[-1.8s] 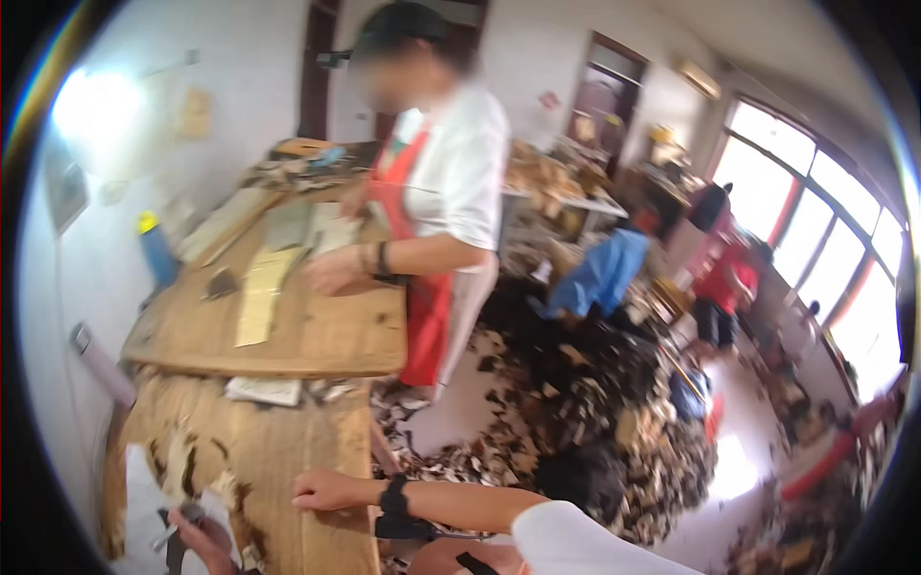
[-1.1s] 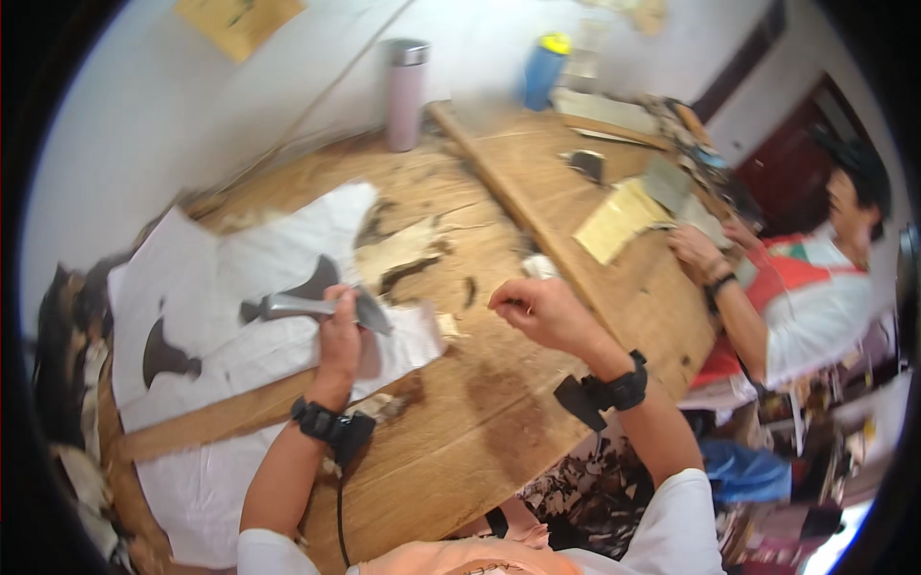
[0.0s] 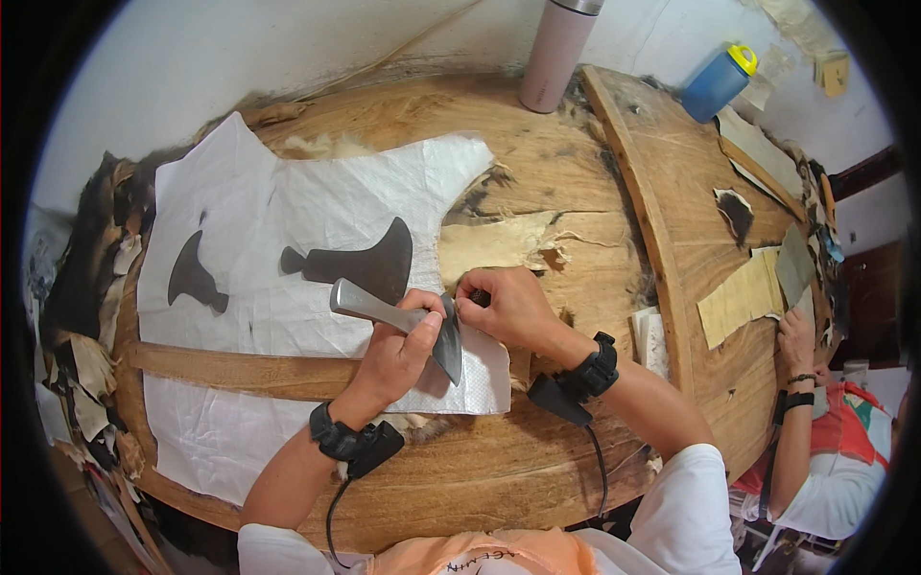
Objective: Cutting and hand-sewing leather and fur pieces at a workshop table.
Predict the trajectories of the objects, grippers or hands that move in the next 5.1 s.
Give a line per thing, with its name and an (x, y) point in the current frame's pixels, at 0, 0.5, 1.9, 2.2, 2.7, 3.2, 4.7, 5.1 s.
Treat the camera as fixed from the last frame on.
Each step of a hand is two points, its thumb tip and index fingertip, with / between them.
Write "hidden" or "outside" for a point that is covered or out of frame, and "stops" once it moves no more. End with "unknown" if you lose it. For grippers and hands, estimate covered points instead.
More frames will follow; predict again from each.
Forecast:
silver curved-blade leather knife: (406, 319) (414, 328) (392, 313) (399, 314) (404, 314) (393, 308) (390, 292) (404, 302)
left hand: (434, 317)/(438, 320) (441, 324)/(444, 329) (416, 305)/(425, 313) (424, 307)/(429, 315) (430, 308)/(431, 316) (413, 300)/(424, 312) (419, 285)/(419, 292) (442, 298)/(428, 300)
right hand: (463, 303)/(464, 297) (479, 289)/(480, 287) (480, 299)/(482, 294) (460, 296)/(461, 293) stops

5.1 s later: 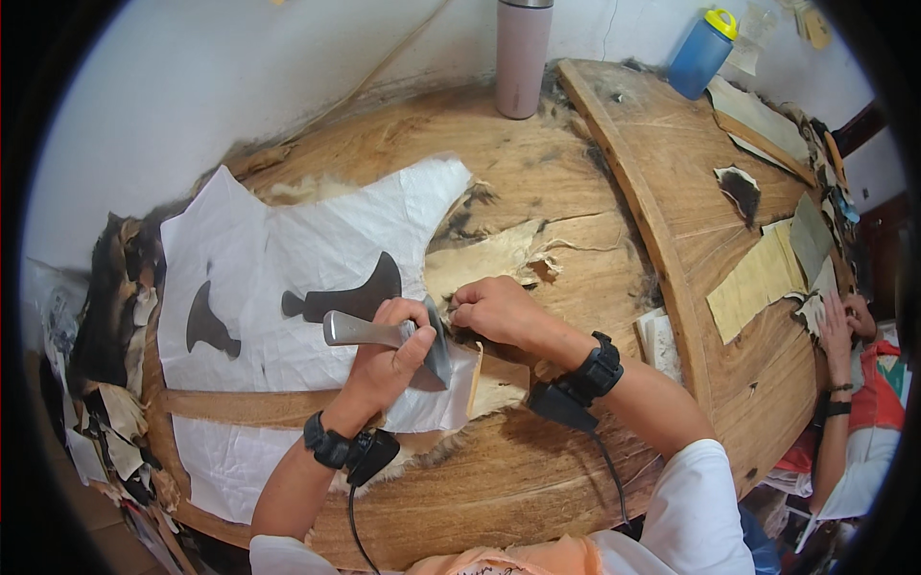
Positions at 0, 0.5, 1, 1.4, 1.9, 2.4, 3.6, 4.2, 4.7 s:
silver curved-blade leather knife: (396, 335) (395, 321) (395, 293) (394, 273) (362, 283) (272, 430) (273, 402) (258, 495) (249, 507)
ragged cream fur scrap: (482, 262) (486, 264) (489, 268) (491, 278) (539, 235) (444, 247) stops
long cream fur strip: (432, 446) (432, 446) (432, 446) (432, 446) (432, 446) (432, 446) (432, 446) (432, 446) (351, 461)
left hand: (430, 329)/(421, 329) (440, 333)/(421, 321) (443, 306)/(417, 291) (439, 281)/(412, 267) (389, 269)/(395, 279) (272, 416)/(304, 416) (232, 522)/(221, 504) (263, 521)/(254, 489) (270, 521)/(276, 515)
right hand: (453, 318)/(457, 316) (449, 320)/(450, 323) (449, 315)/(450, 324) (462, 297)/(460, 301) (577, 275)/(577, 264) (585, 457)/(590, 445) (272, 413)/(255, 387) (267, 508)/(259, 497) (301, 535)/(294, 530)

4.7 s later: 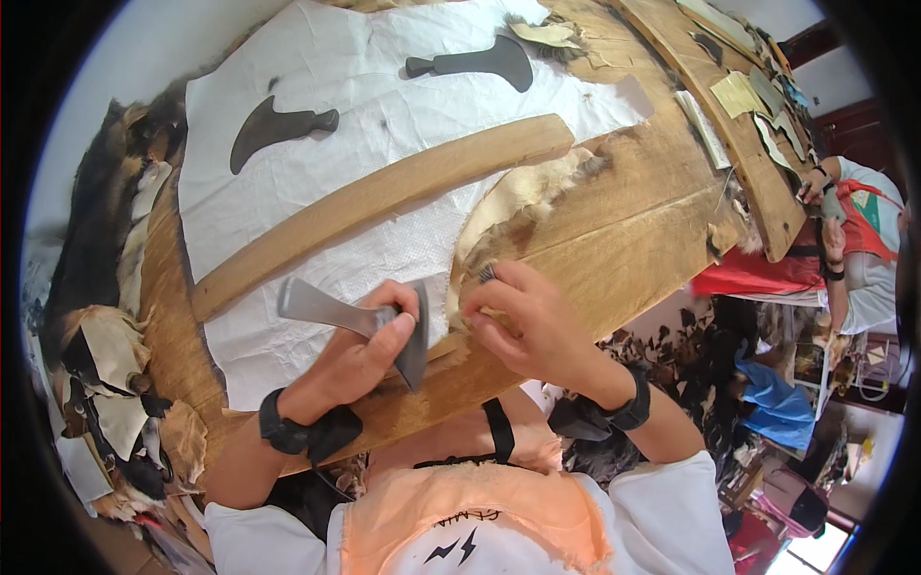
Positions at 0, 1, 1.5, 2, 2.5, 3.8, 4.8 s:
silver curved-blade leather knife: (366, 321) (397, 360) (407, 355) (365, 291) (393, 311) (402, 285) (459, 185)
long cream fur strip: (507, 201) (509, 197) (506, 199) (505, 198) (507, 198) (513, 198) (566, 189)
left hand: (411, 320)/(412, 319) (442, 372)/(437, 355) (457, 373)/(437, 347) (403, 291)/(410, 295) (446, 329)/(430, 308) (453, 336)/(440, 278) (504, 235)/(495, 194)
right hand: (466, 324)/(463, 306) (470, 327)/(471, 322) (478, 327)/(476, 319) (491, 326)/(488, 310) (475, 346)/(475, 331) (467, 311)/(458, 312) (650, 195)/(637, 197)

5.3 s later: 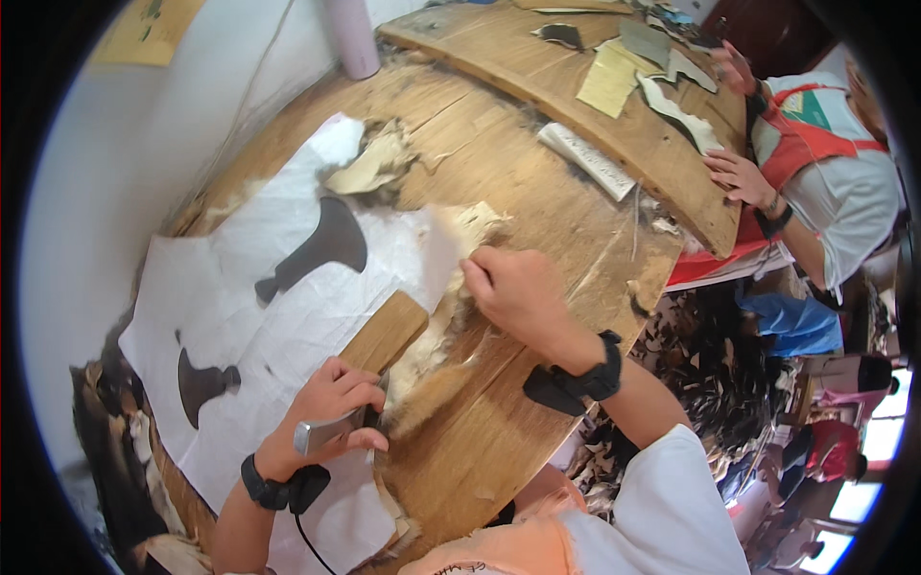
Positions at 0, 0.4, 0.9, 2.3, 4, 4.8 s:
silver curved-blade leather knife: (341, 427) (344, 423) (345, 421) (333, 415) (316, 345) (273, 443)
flat wooden ruler: (364, 355) (364, 355) (364, 355) (364, 355) (364, 355) (284, 415)
long cream fur strip: (435, 352) (421, 363) (417, 365) (416, 365) (531, 282) hidden
left hand: (394, 453)/(377, 408) (395, 451)/(374, 409) (390, 448)/(373, 411) (378, 446)/(367, 414) (376, 351)/(374, 346) outside
right hand: (461, 269)/(468, 274) (491, 287)/(468, 264) (418, 433)/(414, 418) (425, 431)/(405, 423) (547, 320)/(532, 266) (282, 453)/(259, 439)

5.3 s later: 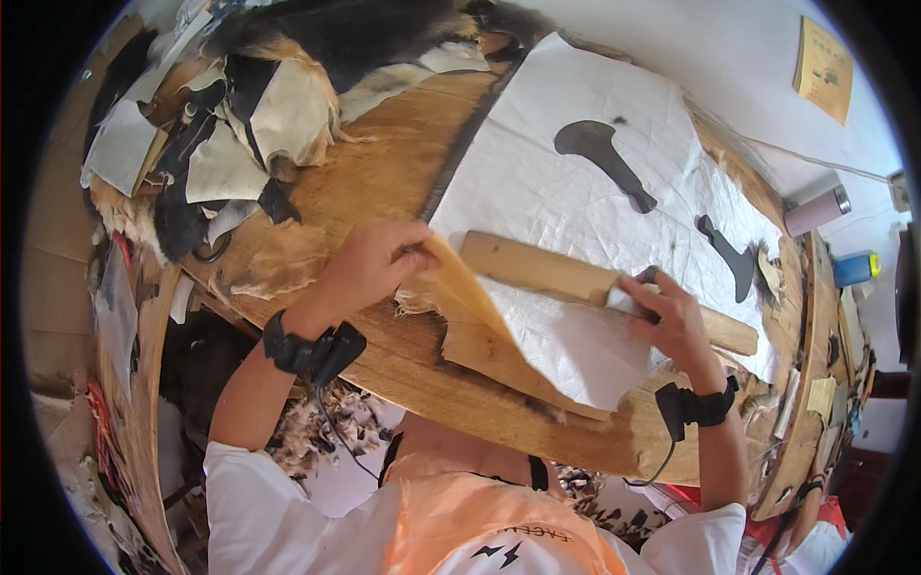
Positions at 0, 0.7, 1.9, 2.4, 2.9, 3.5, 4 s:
silver curved-blade leather knife: (638, 305) (653, 311) (498, 336) (488, 342) (494, 298) (446, 260) (453, 273)
left hand: (431, 268)/(429, 250) (433, 249)/(436, 222) (436, 372)/(447, 353) (437, 357)/(442, 344) (402, 324)/(396, 317) (406, 295)/(404, 290) (409, 300)/(406, 293)
right hand: (644, 317)/(631, 281) (653, 324)/(637, 289) (463, 337)/(458, 320) (463, 344)/(461, 325) (458, 307)/(449, 297) (428, 277)/(421, 274) (430, 282)/(422, 275)

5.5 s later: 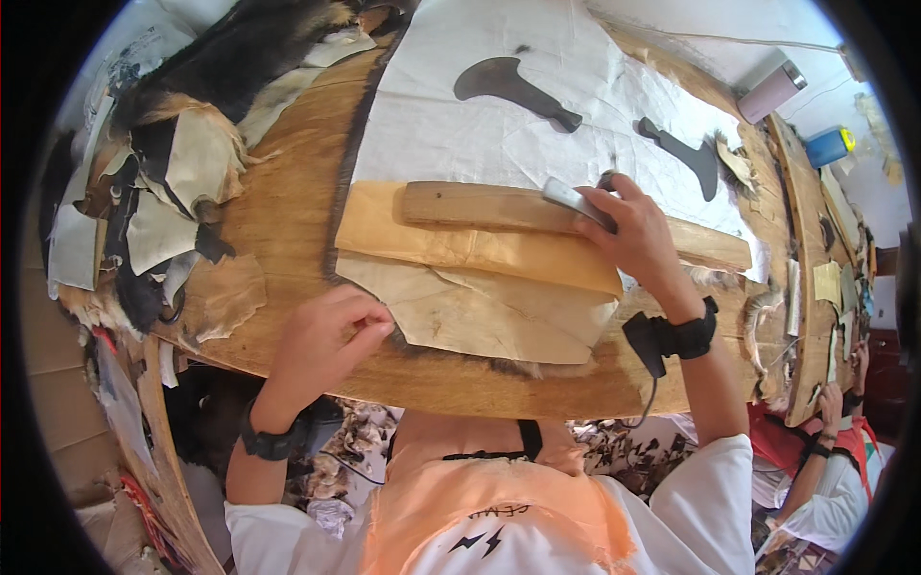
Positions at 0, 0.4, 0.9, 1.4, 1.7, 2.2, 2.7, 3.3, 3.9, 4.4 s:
silver curved-blade leather knife: (591, 213) (594, 223) (616, 235) stops
left hand: (382, 332)/(379, 325) (437, 335)/(430, 317) (412, 318)/(412, 307) (424, 373)/(427, 343) (424, 372)/(426, 345) (420, 366)/(427, 343) (420, 329)/(429, 310) (438, 311)/(443, 299) (446, 309)/(448, 303) (201, 343)/(193, 333)
right hand: (581, 225)/(585, 199) (583, 242)/(581, 201) (483, 321)/(475, 302) (448, 328)/(445, 320) (451, 309)/(452, 302) (457, 297)/(462, 290) (479, 351)/(490, 340) (464, 326)/(467, 310) (467, 316)/(459, 301) (477, 317)/(472, 305)

